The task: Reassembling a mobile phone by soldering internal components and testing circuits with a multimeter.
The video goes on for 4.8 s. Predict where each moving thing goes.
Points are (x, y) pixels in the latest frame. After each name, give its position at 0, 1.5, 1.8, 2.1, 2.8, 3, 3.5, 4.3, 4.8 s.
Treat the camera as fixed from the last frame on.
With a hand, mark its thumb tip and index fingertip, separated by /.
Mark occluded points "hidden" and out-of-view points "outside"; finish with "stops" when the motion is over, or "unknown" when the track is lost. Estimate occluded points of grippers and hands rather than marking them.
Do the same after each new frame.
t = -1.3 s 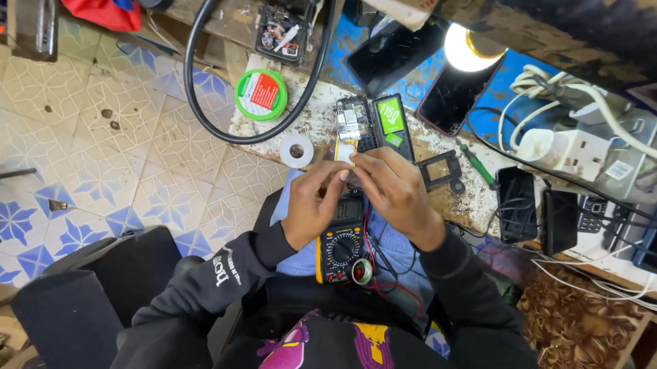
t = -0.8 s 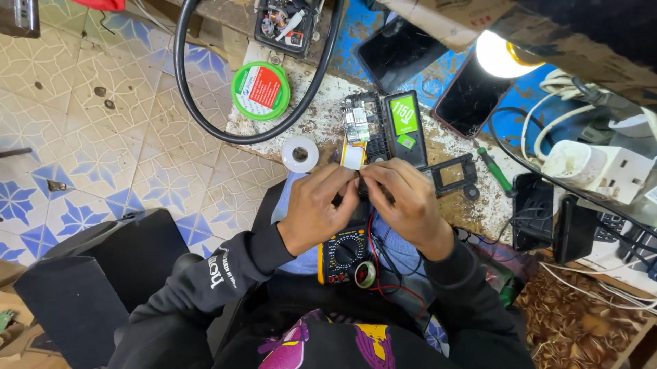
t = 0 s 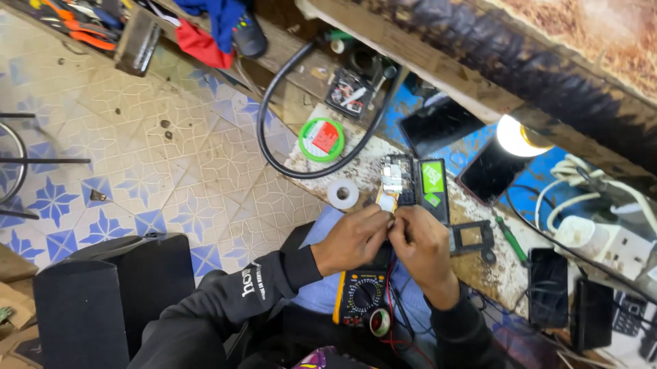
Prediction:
right hand: (400, 216)/(396, 215) (403, 213)/(398, 209) (402, 213)/(397, 211) (402, 216)/(397, 216) (403, 219)/(397, 218) (404, 220)/(395, 217) (411, 216)/(405, 210) (409, 219)/(403, 215) (426, 210)/(421, 204)

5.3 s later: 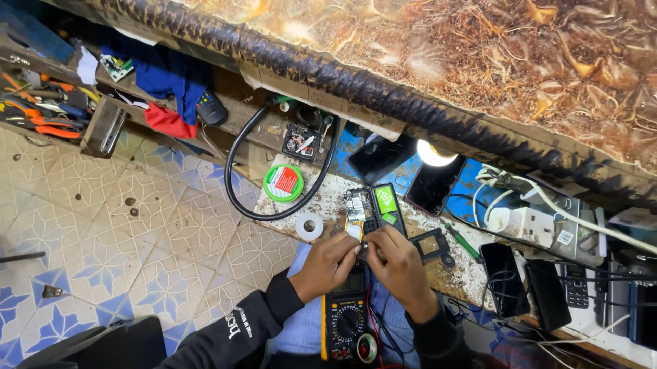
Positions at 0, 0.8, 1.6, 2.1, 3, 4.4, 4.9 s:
left hand: (356, 248)/(356, 253) (355, 251)/(357, 252) (355, 247)/(364, 244) (359, 245)/(366, 245) (358, 241)/(362, 232) (358, 238)/(361, 239) (353, 236)/(356, 236)
right hand: (368, 243)/(366, 240) (368, 245)/(365, 242) (379, 232)/(371, 228) (373, 240)/(369, 229) (369, 239)/(364, 237) (371, 237)/(366, 236) (378, 229)/(380, 233)

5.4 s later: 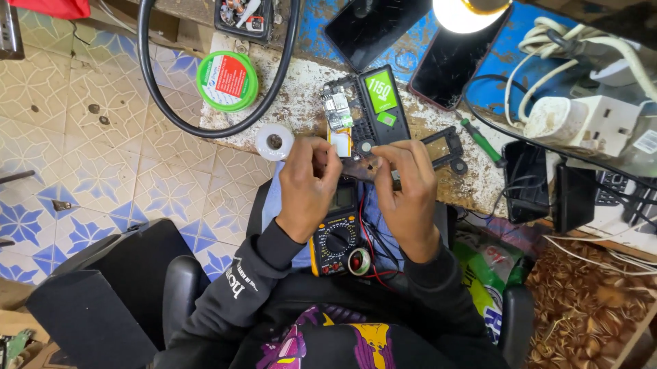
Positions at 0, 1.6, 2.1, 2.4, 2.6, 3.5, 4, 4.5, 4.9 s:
soldering iron with black handle: hidden hidden hidden hidden hidden (440, 134) (429, 157) stops
short thin wire: (334, 144) hidden hidden hidden hidden (334, 127) stops
left hand: (329, 148)/(328, 150) (323, 147)/(317, 156) (328, 147)/(322, 156) (328, 146)/(319, 156) (326, 149)/(318, 158) (336, 136)/(327, 151) stops
right hand: (384, 155)/(372, 150) outside unknown

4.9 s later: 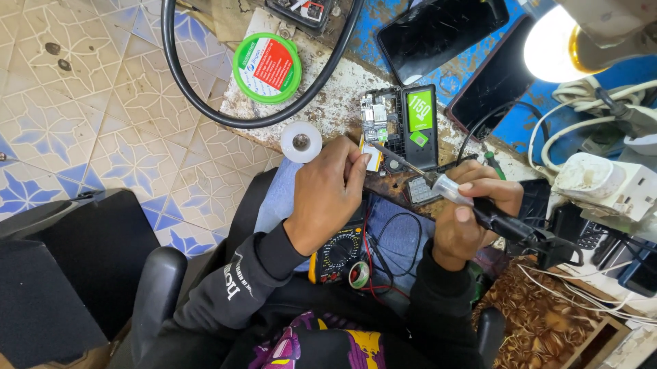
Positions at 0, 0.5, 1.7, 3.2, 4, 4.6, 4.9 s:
soldering iron with black handle: (469, 201) (465, 203) (480, 163) (486, 166) (545, 216) (546, 213) (530, 207)
short thin wire: (364, 148) (365, 148) (363, 149) (361, 148) hidden hidden (393, 180)
left hand: (367, 156)/(358, 165) (366, 157)/(359, 166) (364, 157)/(353, 169) (361, 159)/(350, 171) (379, 198)/(395, 197) (393, 191)/(391, 188) (386, 178)/(382, 191)
right hand: (462, 209)/(468, 193) (449, 210)/(457, 195) (486, 155)/(490, 159) (492, 157)/(492, 159) (554, 217)/(541, 210) (558, 215)/(550, 210) (543, 207)/(534, 204)

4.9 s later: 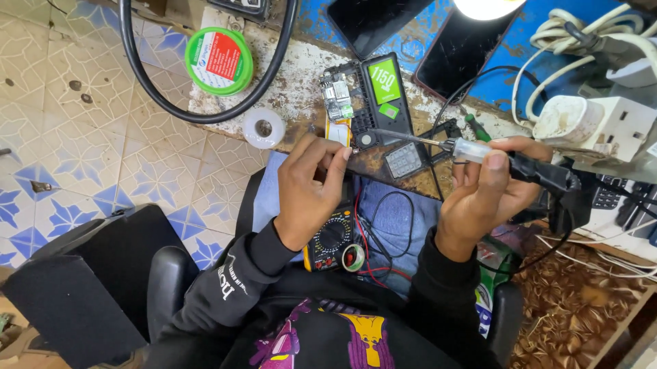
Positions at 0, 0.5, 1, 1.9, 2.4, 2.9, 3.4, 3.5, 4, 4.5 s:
soldering iron with black handle: (490, 156) (458, 141) (442, 127) (435, 122) (432, 121) (431, 121) (432, 119) (432, 119) (428, 117) (426, 117)
short thin wire: (353, 151) (327, 125) (325, 121) stops
left hand: (344, 149)/(345, 163) (335, 147)/(323, 164) (336, 143)/(320, 166) (332, 144)/(324, 164) (330, 143)/(321, 163) (328, 144)/(316, 163) (326, 141)/(323, 164) stops
right hand: (500, 153)/(496, 153) (467, 135)/(467, 135) (449, 123)/(451, 123) (441, 116)/(442, 117) (438, 116)/(440, 115) (436, 114)/(438, 116) (439, 109)/(439, 103) (440, 109)/(439, 105) (435, 109)/(435, 104) (434, 108)/(433, 106)

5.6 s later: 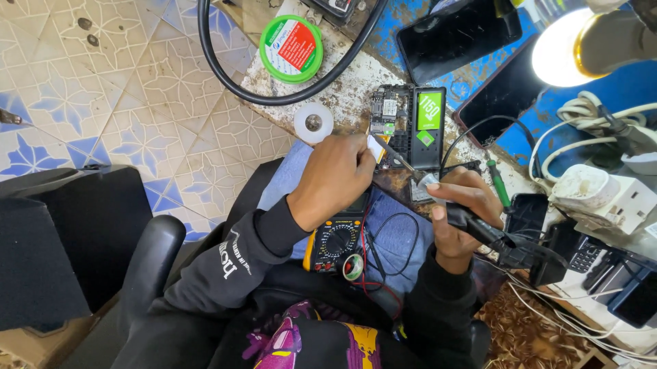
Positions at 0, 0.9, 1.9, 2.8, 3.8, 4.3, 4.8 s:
soldering iron with black handle: (447, 203) (442, 201) (443, 200) (439, 199) (451, 204) (451, 204) (463, 201)
right hand: (435, 208)/(428, 190) (428, 209)/(420, 190) (432, 206)/(424, 190) (429, 204)/(418, 188) (439, 211)/(431, 192) (439, 210)/(431, 191) (449, 206)/(457, 182)

